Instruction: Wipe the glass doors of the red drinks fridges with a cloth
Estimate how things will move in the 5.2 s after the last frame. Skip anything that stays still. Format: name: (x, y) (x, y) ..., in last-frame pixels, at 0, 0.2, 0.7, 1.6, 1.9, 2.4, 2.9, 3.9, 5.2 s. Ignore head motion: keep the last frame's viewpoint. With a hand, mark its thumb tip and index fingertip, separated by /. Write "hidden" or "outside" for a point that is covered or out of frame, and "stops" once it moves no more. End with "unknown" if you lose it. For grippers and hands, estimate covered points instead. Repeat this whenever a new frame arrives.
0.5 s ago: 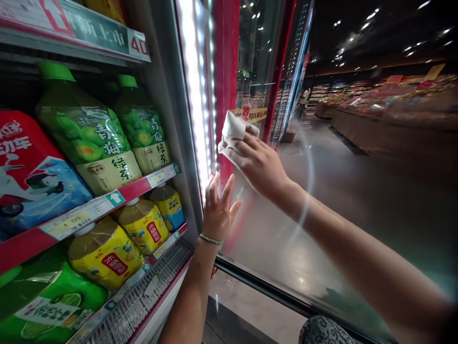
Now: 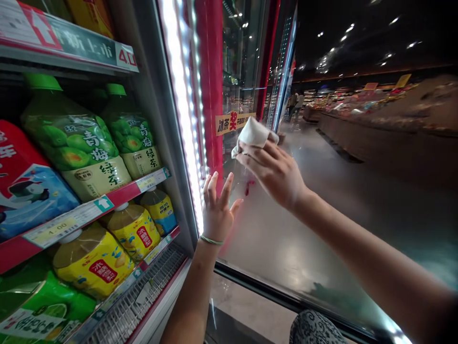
white cloth: (253, 137) (272, 134) (297, 136) (318, 146) (350, 119) (393, 71) (437, 87) outside hidden
left hand: (239, 198)/(233, 176) (245, 200)/(240, 177) (251, 202)/(248, 179) (276, 181)/(273, 146) (290, 168)/(295, 121) (304, 159)/(316, 110) (325, 158)/(340, 106) (356, 161)/(383, 107) (351, 165)/(391, 108)
right hand: (247, 165)/(230, 161) (258, 166)/(240, 158) (276, 169)/(259, 159) (309, 165)/(287, 157) (331, 147)/(307, 132) (352, 126)/(331, 108) (393, 125)/(372, 97) outside outside

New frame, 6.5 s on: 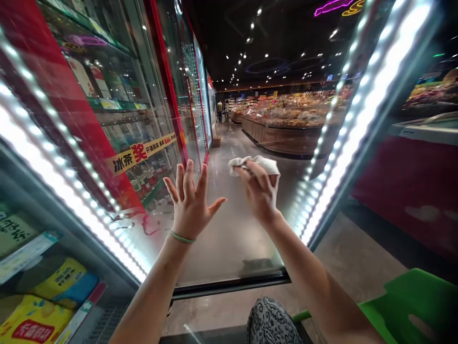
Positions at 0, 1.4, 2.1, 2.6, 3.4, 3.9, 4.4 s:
white cloth: (256, 168) (302, 191) (316, 201) (315, 205) (301, 202) (284, 202) (276, 207)
left hand: (227, 198)/(205, 166) (270, 217)/(265, 189) (267, 217)/(270, 194) (264, 216)/(270, 194) (262, 212)/(268, 193) (255, 221)/(260, 202) (245, 223)/(246, 206)
right hand: (239, 176)/(228, 165) (292, 195)/(288, 184) (307, 210)/(311, 195) (307, 212)/(315, 198) (299, 209)/(299, 204) (283, 207)/(284, 202) (276, 209)/(275, 205)

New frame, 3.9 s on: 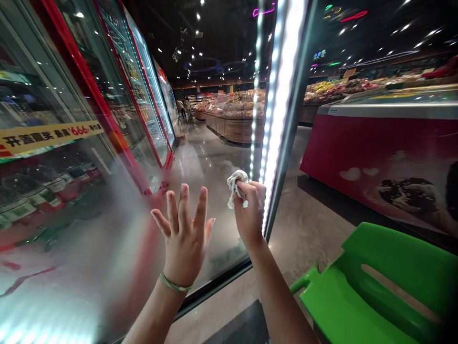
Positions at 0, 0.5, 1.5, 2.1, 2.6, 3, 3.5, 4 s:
white cloth: (238, 184) (230, 192) (230, 164) (215, 152) (194, 162) (191, 160) (166, 154) (163, 148)
left hand: (208, 218)/(203, 190) (200, 223)/(190, 200) (192, 212)/(184, 189) (184, 206)/(179, 183) unknown
right hand: (239, 191)/(238, 185) (231, 196)/(228, 190) (228, 172)/(228, 164) (215, 164)/(209, 155) (201, 166)/(190, 161) (194, 165)/(181, 159) (176, 162)/(160, 157) (167, 159)/(148, 154)

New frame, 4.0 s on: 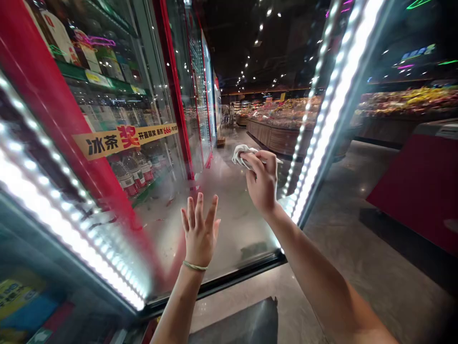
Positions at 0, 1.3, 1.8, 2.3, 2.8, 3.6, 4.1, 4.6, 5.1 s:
white cloth: (248, 157) (219, 160) (200, 179) (196, 172) (191, 190) (216, 189) (234, 184) (238, 188) (261, 195)
left hand: (215, 218)/(215, 198) (193, 232)/(186, 210) (192, 234)/(186, 210) (190, 236)/(183, 211) (184, 239)/(179, 216) (191, 233)/(183, 212) (193, 232)/(184, 212) stops
right hand: (247, 166)/(235, 160) (217, 169)/(205, 163) (201, 182)/(186, 180) (193, 181)/(180, 178) (189, 193)/(176, 192) (210, 194)/(199, 191) (233, 191)/(227, 184) (231, 204)/(226, 195) (249, 205)/(245, 199)

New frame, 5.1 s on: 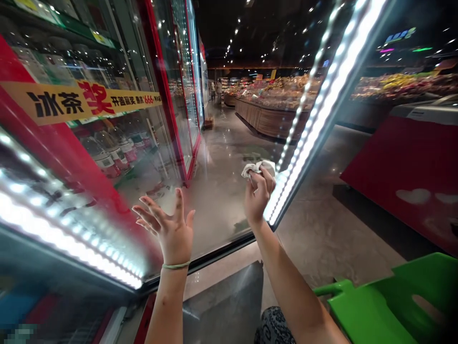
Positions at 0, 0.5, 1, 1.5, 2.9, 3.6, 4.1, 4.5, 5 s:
white cloth: (259, 172) (210, 186) (194, 180) (188, 186) (150, 176) (84, 146) (75, 193) (89, 211) (136, 199)
left hand: (191, 212)/(178, 190) (189, 212)/(174, 191) (190, 211)/(154, 197) (185, 210)/(144, 204) (183, 210)/(128, 217) (176, 215)/(130, 213) (158, 221)/(99, 230) (153, 227)/(96, 234) (155, 228)/(94, 234)
right hand: (247, 183)/(243, 176) (209, 190)/(200, 187) (196, 190)/(184, 188) (184, 193)/(170, 192) (144, 188)/(121, 186) (93, 169)/(55, 166) (79, 203)/(64, 207) (84, 221)/(76, 225) (140, 212)/(116, 213)

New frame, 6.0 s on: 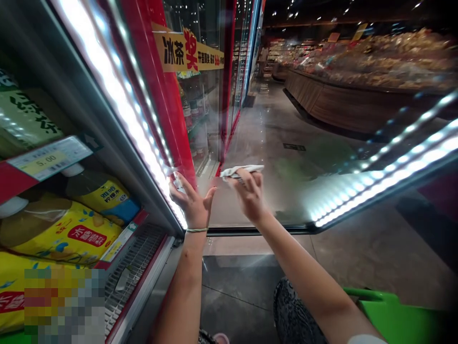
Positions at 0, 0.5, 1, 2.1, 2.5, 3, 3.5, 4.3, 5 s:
white cloth: (240, 173) (240, 178) (297, 179) (330, 180) (367, 185) (378, 176) (379, 187) (365, 196) (334, 197)
left hand: (216, 185)/(176, 174) (217, 186)/(176, 174) (251, 194)/(238, 169) (290, 199)/(299, 178) (297, 200)/(307, 176) (300, 206)/(319, 185) (305, 205)/(328, 184) (302, 201)/(324, 180) (294, 200)/(320, 184)
right hand: (235, 183)/(224, 179) (240, 187)/(231, 184) (284, 181)/(280, 179) (325, 184)/(322, 180) (338, 190)/(361, 177) (353, 184)/(379, 169) (367, 192)/(385, 174) (361, 195)/(367, 183) (333, 199)/(332, 197)

